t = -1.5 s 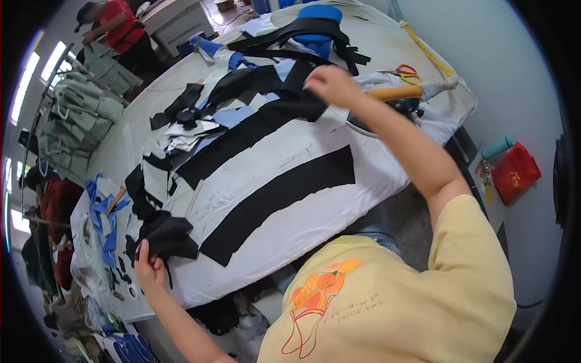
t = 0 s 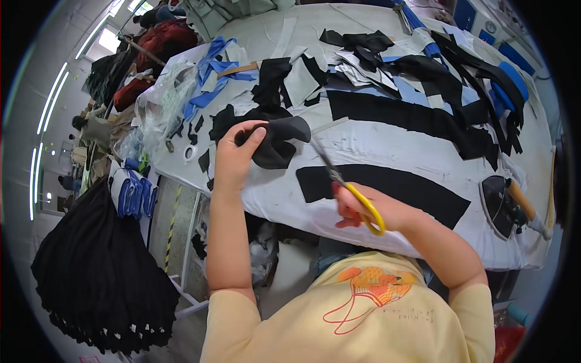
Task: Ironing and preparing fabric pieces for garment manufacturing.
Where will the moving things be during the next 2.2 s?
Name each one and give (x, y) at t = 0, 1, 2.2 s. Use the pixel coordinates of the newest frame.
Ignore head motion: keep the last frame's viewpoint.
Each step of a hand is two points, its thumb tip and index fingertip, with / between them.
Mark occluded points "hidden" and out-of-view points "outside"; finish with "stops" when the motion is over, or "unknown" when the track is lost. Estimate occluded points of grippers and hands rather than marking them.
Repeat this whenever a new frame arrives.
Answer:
scissors with red and yellow handles: (343, 186) (290, 157) (387, 136)
left hand: (262, 130)/(264, 123) (253, 128)/(251, 125) (356, 215)/(363, 186)
right hand: (349, 188)/(355, 206) (273, 151)/(299, 179) (492, 253)/(491, 246)

